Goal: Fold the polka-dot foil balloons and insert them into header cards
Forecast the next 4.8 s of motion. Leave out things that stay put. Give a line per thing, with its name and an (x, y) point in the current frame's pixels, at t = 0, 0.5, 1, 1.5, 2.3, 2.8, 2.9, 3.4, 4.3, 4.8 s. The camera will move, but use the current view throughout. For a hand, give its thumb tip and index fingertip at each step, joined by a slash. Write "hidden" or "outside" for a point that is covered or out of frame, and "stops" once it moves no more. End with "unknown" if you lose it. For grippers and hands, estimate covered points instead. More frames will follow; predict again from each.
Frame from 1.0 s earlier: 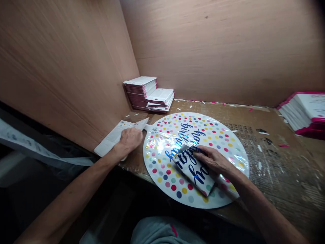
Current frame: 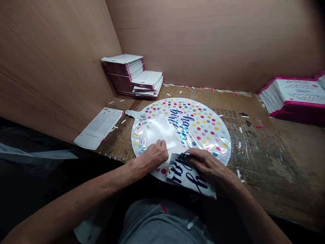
polka-dot birthday foil balloon: (191, 176) (178, 158) (177, 153) (184, 158) (176, 159) hidden hidden hidden hidden hidden
white printed header card sleeve: (160, 137) (158, 123) (167, 117) (177, 121) (176, 128) (175, 132) (180, 138) (194, 154) (193, 153) (194, 149)
left hand: (162, 154)/(162, 152) (158, 141)/(159, 143) (161, 133)/(159, 125) (172, 139)/(166, 133) unknown
right hand: (187, 158)/(185, 162) (177, 144)/(180, 138) (182, 135)/(186, 141) (189, 139)/(191, 142) (183, 165)/(175, 150) (173, 162)/(165, 150) (177, 167)/(168, 154) (200, 173)/(195, 170) (205, 196)/(204, 182) (205, 173)/(203, 170)

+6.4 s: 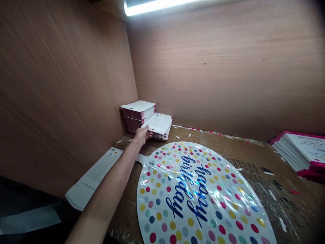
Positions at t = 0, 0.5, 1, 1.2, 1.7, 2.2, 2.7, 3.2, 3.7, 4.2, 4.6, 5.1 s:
polka-dot birthday foil balloon: (193, 190) (202, 193) (205, 193) (201, 195) (199, 205) (214, 203) (213, 202) (211, 194) (210, 195) (214, 199) (215, 167) (209, 160)
left hand: (152, 124)/(150, 129) (163, 214)/(154, 188) (145, 190)/(149, 184) (149, 169)/(153, 166) (170, 210)/(168, 199) unknown
right hand: outside (148, 172)/(150, 177) (149, 165)/(150, 165) (153, 166)/(153, 173) (205, 183)/(207, 189) (237, 195)/(242, 205) (223, 186)/(218, 174) (205, 182)/(200, 169) (201, 184)/(195, 171) outside/(244, 233) (228, 163)/(233, 170) (239, 164)/(239, 168)

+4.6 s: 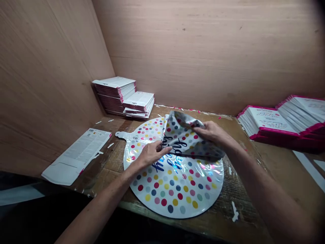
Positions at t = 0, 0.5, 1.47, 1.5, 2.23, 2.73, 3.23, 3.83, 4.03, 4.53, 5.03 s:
polka-dot birthday foil balloon: (189, 139) (186, 135) (191, 160) (189, 162) (156, 161) (157, 160) (159, 159) (153, 159) (153, 170) (166, 189) (185, 189)
white printed header card sleeve: (78, 156) (78, 156) (78, 156) (78, 156) (78, 156) (78, 156) (78, 156) (78, 156) (78, 156) (80, 155) (112, 153)
left hand: (167, 147)/(165, 151) (163, 139)/(160, 129) (184, 164)/(182, 144) (182, 167)/(182, 150) (139, 172)/(134, 158) (142, 172)/(140, 161) (143, 165)/(148, 155) (147, 154)/(139, 148) (147, 152)/(144, 150) (95, 159)/(87, 158) (124, 152)/(120, 153)
right hand: (196, 132)/(200, 137) (207, 134)/(207, 138) (206, 168)/(202, 166) (199, 171)/(196, 164) (165, 157)/(172, 168) (150, 174)/(149, 167) (170, 160)/(169, 164) (151, 149)/(153, 146) (151, 157)/(152, 155) (157, 169)/(166, 173) (180, 170)/(179, 173)

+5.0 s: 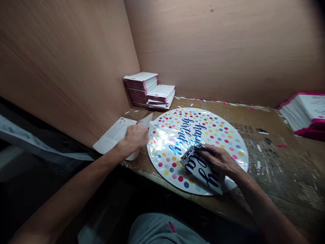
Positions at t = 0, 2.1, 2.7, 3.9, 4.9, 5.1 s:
polka-dot birthday foil balloon: (202, 169) (192, 163) (199, 167) hidden hidden hidden
white printed header card sleeve: (139, 134) (177, 126) (192, 129) (187, 144) (204, 171) (207, 174)
left hand: (148, 134)/(145, 136) (178, 150)/(170, 138) (184, 150)/(180, 139) (175, 139)/(198, 145) (204, 170)/(203, 157) (205, 170)/(204, 159)
right hand: (199, 152)/(197, 156) (193, 143)/(197, 148) (204, 149)/(203, 147) (187, 167)/(181, 157) (201, 186)/(205, 190) (204, 192)/(204, 191)

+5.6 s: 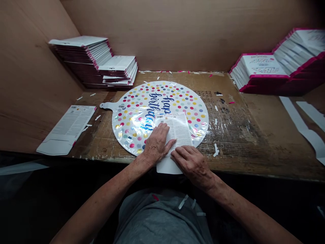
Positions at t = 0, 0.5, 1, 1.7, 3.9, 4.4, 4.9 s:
white printed header card sleeve: (173, 141) (177, 140) (174, 134) (178, 136) (116, 63) stops
polka-dot birthday foil balloon: (160, 115) (160, 115) (160, 115) (160, 115) (161, 117) (159, 121) (173, 125)
left hand: (174, 140)/(172, 129) (177, 137)/(175, 127) (169, 160)/(168, 161) (166, 153)/(158, 147) (122, 130)/(128, 127) (126, 120)/(122, 113) (160, 203)/(162, 190)
right hand: (174, 156)/(173, 156) (189, 180)/(195, 173) (182, 157)/(182, 159) (185, 164)/(180, 158) (115, 108)/(118, 111) (141, 103)/(142, 107) (183, 104)/(186, 106)

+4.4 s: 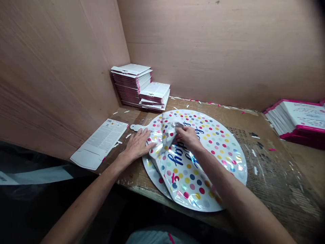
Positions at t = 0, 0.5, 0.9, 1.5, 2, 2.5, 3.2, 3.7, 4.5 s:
polka-dot birthday foil balloon: (192, 155) (202, 159) (206, 157) (226, 157) (221, 148) (209, 159) (210, 130) (206, 131) (195, 157)
left hand: (156, 144)/(153, 135) outside (205, 200)/(196, 187) (232, 180)/(228, 194) (227, 164)/(225, 177) (231, 157)/(219, 133) (186, 136)/(183, 134) (191, 140)/(187, 130) (196, 166)/(200, 156)
right hand: (174, 130)/(175, 134) (218, 140)/(222, 143) (204, 144)/(203, 135) (237, 188)/(244, 157) (238, 176)/(248, 158) (243, 174)/(241, 164) (224, 125)/(224, 129) (221, 142)/(220, 132) (202, 180)/(202, 156)

